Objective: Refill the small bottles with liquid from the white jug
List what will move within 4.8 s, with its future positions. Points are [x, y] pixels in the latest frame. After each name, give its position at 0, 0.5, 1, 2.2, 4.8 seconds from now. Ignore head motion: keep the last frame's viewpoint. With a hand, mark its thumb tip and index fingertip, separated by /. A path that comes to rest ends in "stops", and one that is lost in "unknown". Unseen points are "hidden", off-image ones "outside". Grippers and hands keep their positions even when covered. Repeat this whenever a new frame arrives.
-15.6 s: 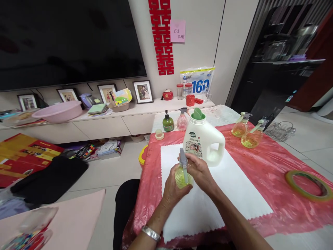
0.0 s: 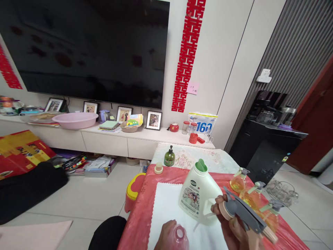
white detergent jug: [200, 194] [200, 194] [200, 194] [232, 211] [225, 239]
round pink bottle: hidden [178, 244] [170, 237] [172, 236] hidden
grey spray head with pink trigger: [240, 212] [195, 230] [190, 237] stops
right hand: [233, 219]/[222, 203] [197, 232]/[196, 227] [210, 222]/[211, 222] [253, 213]/[252, 202] [253, 229]/[244, 230]

